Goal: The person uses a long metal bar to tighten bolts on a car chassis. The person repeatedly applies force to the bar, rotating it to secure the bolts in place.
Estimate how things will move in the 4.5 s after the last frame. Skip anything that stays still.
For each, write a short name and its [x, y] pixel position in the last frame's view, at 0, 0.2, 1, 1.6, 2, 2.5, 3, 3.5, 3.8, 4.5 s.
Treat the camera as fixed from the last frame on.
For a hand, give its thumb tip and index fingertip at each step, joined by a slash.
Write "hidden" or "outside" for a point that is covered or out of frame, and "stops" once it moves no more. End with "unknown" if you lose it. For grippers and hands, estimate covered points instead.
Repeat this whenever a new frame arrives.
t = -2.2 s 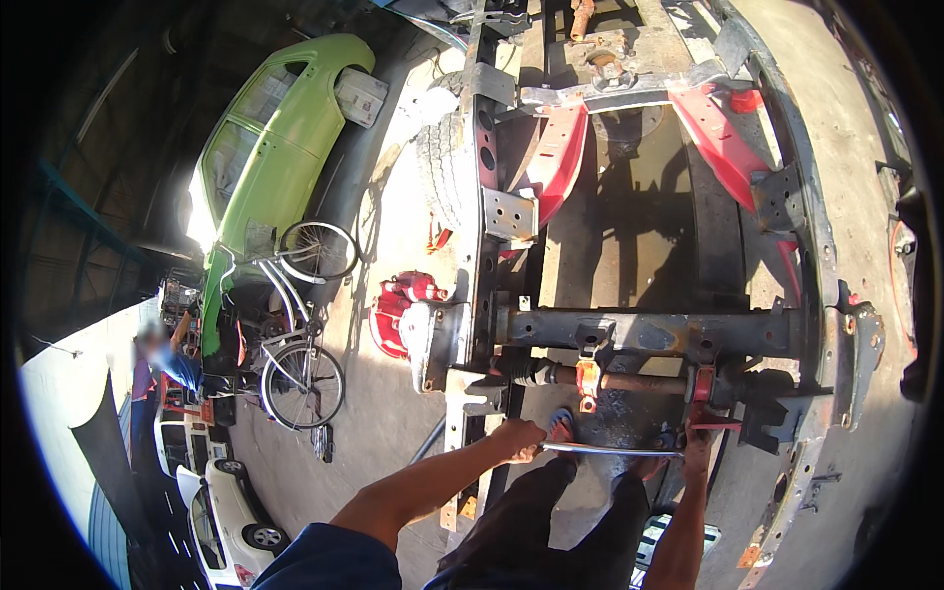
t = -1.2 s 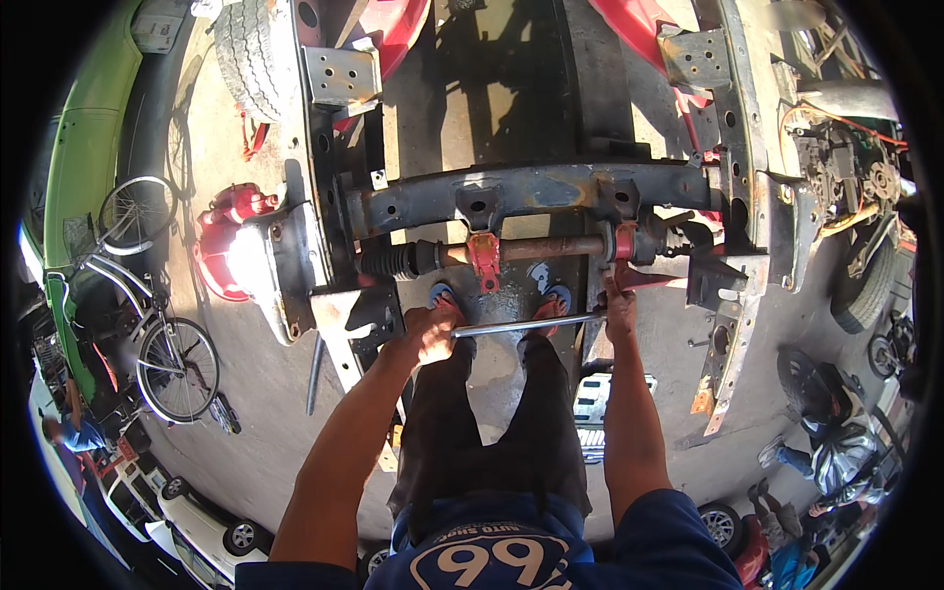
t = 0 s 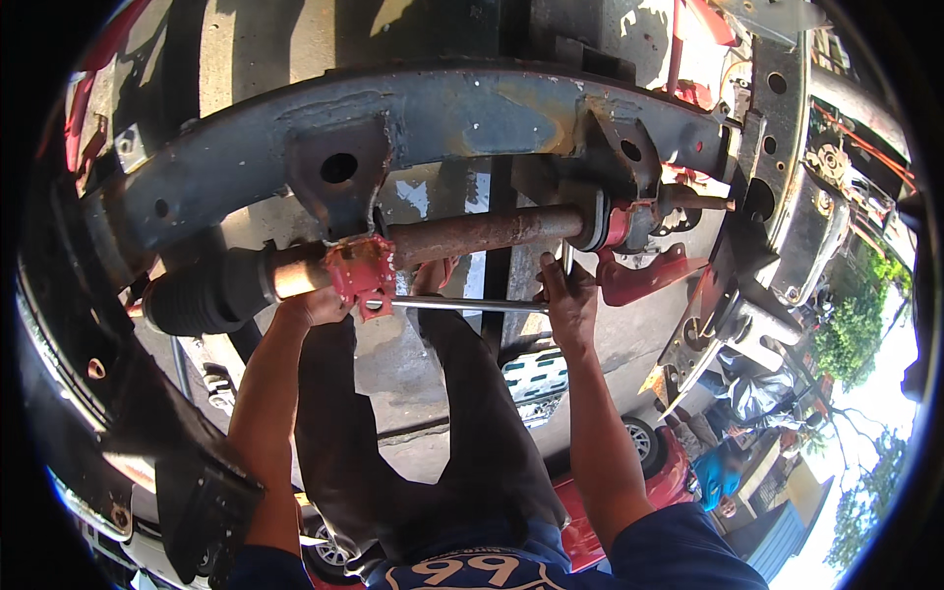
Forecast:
long chrome breaker bar with socket: [450, 304] [449, 295] [413, 339] [435, 396] [494, 444] [560, 417] [374, 385] [407, 376] [470, 416] [387, 356]
left hand: [346, 296]/[350, 275] [360, 271]/[361, 252] [332, 391]/[309, 380] [368, 475]/[342, 473] [499, 574]/[462, 581] [671, 561]/[662, 543] [272, 544]/[239, 540] [291, 552]/[259, 554] outside [272, 430]/[243, 436]
right hand: [547, 256]/[543, 274] [549, 256]/[545, 270] [526, 245]/[531, 249] [529, 254]/[526, 236] [539, 251]/[521, 240] [535, 240]/[511, 221] [470, 272]/[467, 240] [526, 245]/[515, 228] [528, 235]/[515, 211] [518, 237]/[512, 217]

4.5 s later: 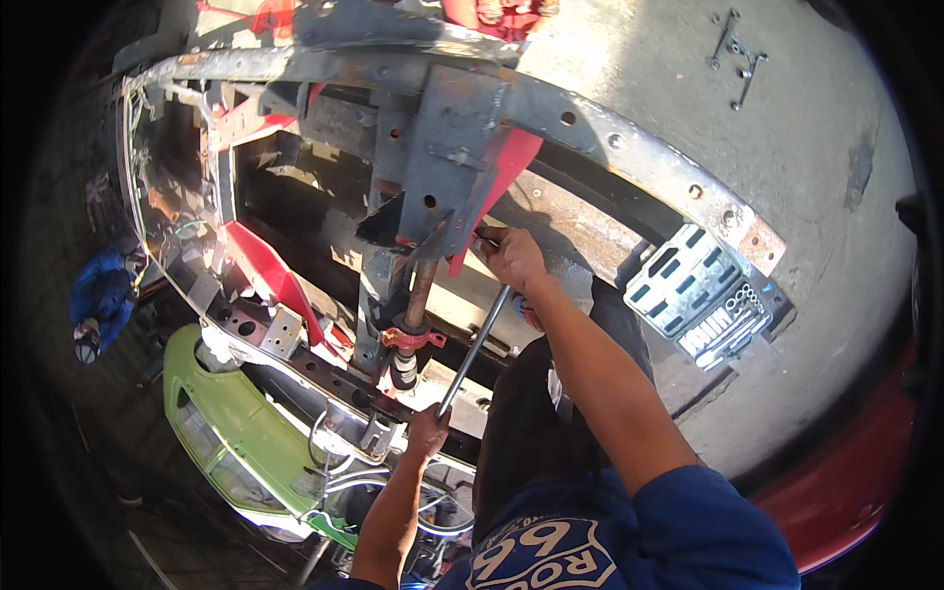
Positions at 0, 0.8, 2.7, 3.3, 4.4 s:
long chrome breaker bar with socket: [472, 354] [513, 332] [544, 288] [535, 288] [520, 362]
left hand: [449, 411]/[442, 418] [481, 381]/[477, 381] [523, 321]/[519, 312] [528, 318]/[521, 313] [513, 426]/[505, 429]
right hand: [483, 246]/[478, 237] [519, 221]/[542, 208] [520, 220]/[553, 224] [505, 228]/[512, 212] [507, 237]/[502, 223]

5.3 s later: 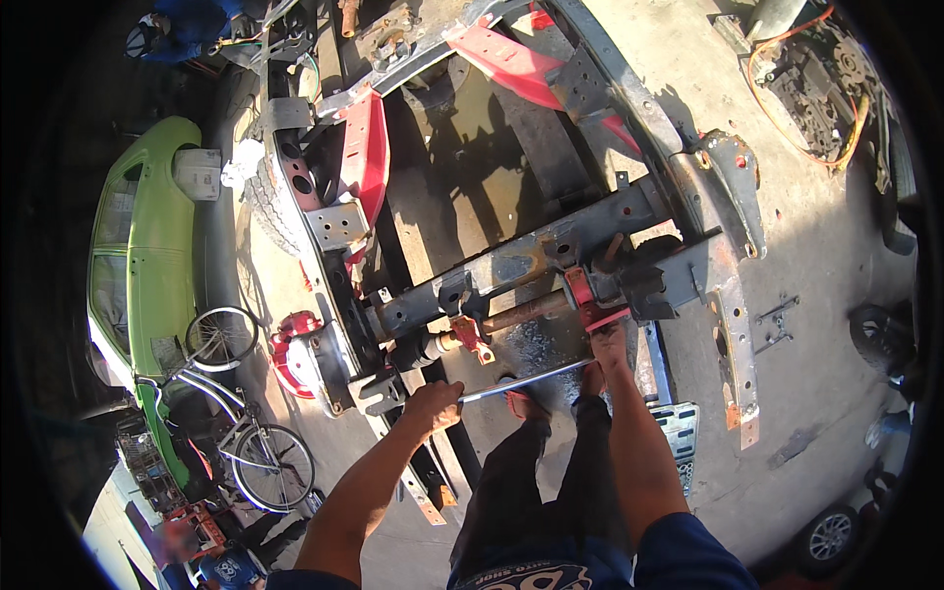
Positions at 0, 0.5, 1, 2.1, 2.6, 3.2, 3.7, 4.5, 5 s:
long chrome breaker bar with socket: [522, 382] [531, 386] [539, 387] [551, 384] [563, 383] [576, 375] [553, 392] [546, 414] [558, 427]
left hand: [458, 408]/[457, 402] [469, 409]/[471, 405] [484, 402]/[482, 398] [500, 400]/[497, 384] [512, 401]/[514, 385] [539, 381]/[539, 372] [514, 421]/[502, 421] [504, 455]/[489, 453] [541, 485]/[517, 477]
right hand: [589, 320]/[587, 316] [591, 321]/[601, 317] [593, 320]/[607, 324] [610, 322]/[624, 342] [624, 323]/[639, 338] [620, 320]/[633, 333] [604, 318]/[615, 314] [597, 331]/[602, 319] [588, 324]/[587, 326]

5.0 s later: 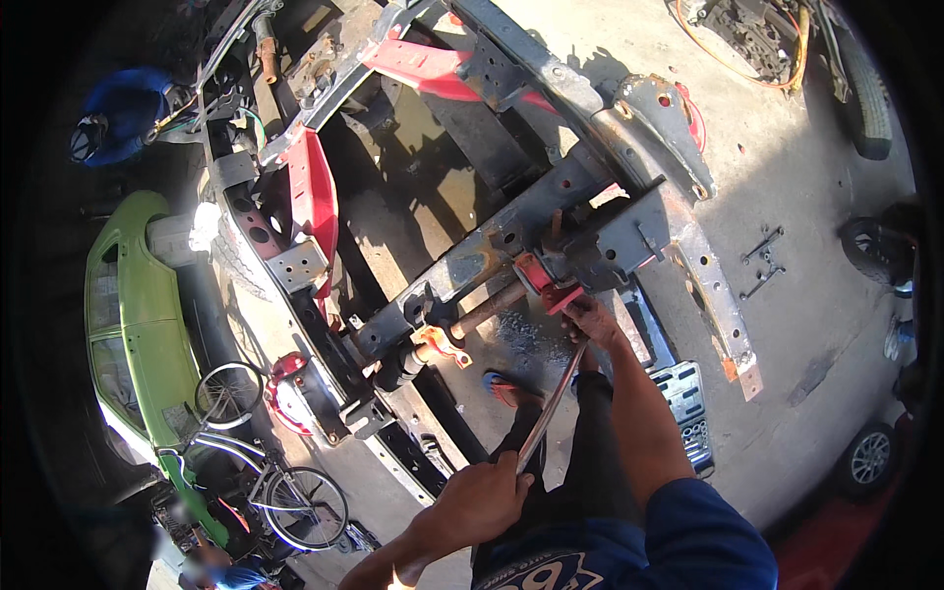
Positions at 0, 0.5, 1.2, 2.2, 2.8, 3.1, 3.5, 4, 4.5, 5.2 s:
long chrome breaker bar with socket: [546, 416] [530, 399] [512, 388] [530, 383] [534, 382] [532, 379] [547, 377] [562, 361] [542, 382] [530, 412]
left hand: [530, 480]/[507, 475] [492, 463]/[482, 440] [468, 430]/[459, 427] [479, 418]/[480, 410] [483, 414]/[484, 405] [485, 413]/[482, 403] [497, 401]/[495, 396] [523, 379]/[520, 371] [505, 421]/[496, 420] [493, 467]/[479, 467]
right hand: [561, 305]/[561, 308] [560, 306]/[561, 314] [548, 305]/[551, 300] [578, 298]/[589, 298] [581, 296]/[590, 287] [581, 299]/[592, 291] [595, 304]/[609, 297] [593, 299]/[612, 303] [574, 299]/[590, 298] [572, 304]/[571, 292]

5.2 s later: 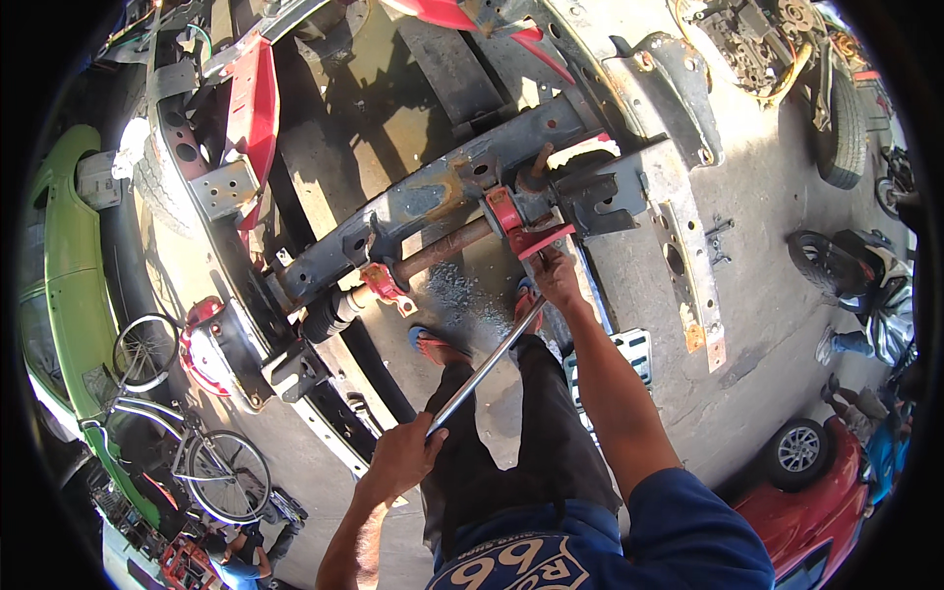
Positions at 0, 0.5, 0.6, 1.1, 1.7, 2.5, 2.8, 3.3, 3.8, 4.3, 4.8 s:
long chrome breaker bar with socket: [482, 370] [485, 356] [469, 350] [447, 346] [447, 338] [473, 338] [478, 337] [480, 338] [475, 340] [473, 332] [492, 314]
left hand: [444, 433]/[427, 433] [458, 420]/[438, 410] [429, 401]/[413, 393] [392, 389]/[379, 380] [394, 372]/[382, 371] [401, 364]/[399, 357] [406, 367]/[405, 369] [407, 369]/[408, 372] [412, 365]/[413, 361] [425, 352]/[422, 345] [452, 323]/[449, 317]
right hand: [529, 255]/[529, 243] [513, 249]/[514, 251] [511, 251]/[509, 250] [505, 259]/[510, 256] [516, 260]/[525, 264] [549, 268]/[555, 264] [544, 260]/[564, 264] [548, 258]/[565, 264] [552, 262]/[562, 266] [550, 262]/[556, 257] [538, 252]/[551, 254]

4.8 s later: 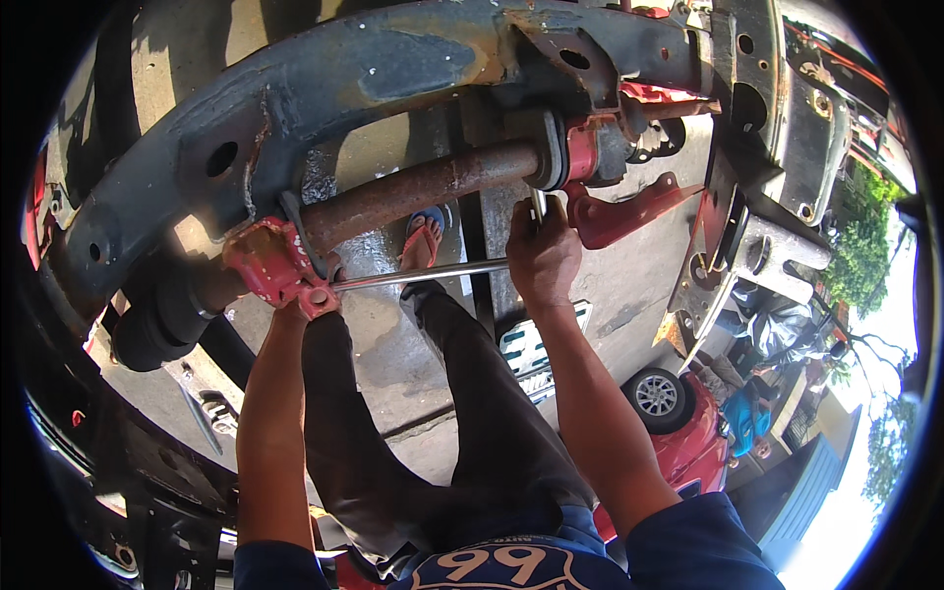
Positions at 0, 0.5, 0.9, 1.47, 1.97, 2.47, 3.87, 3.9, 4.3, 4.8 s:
long chrome breaker bar with socket: [417, 274] [424, 300] [443, 380] [425, 377] [567, 381] [390, 336] [420, 288] [420, 285] [416, 278] [413, 366]
left hand: [338, 273]/[334, 264] [347, 352]/[335, 345] [393, 481]/[374, 476] [367, 461]/[353, 453] [652, 548]/[646, 511] [320, 461]/[298, 450] [337, 314]/[336, 294] [342, 306]/[341, 288] [336, 305]/[328, 301] [368, 453]/[340, 451]
right hand: [526, 202]/[536, 206] [533, 184]/[530, 167] [530, 187]/[530, 169] [503, 217]/[507, 190] [503, 187]/[501, 199] [468, 197]/[466, 183] [531, 198]/[543, 215] [532, 197]/[542, 218] [523, 200]/[535, 204] [496, 203]/[503, 197]

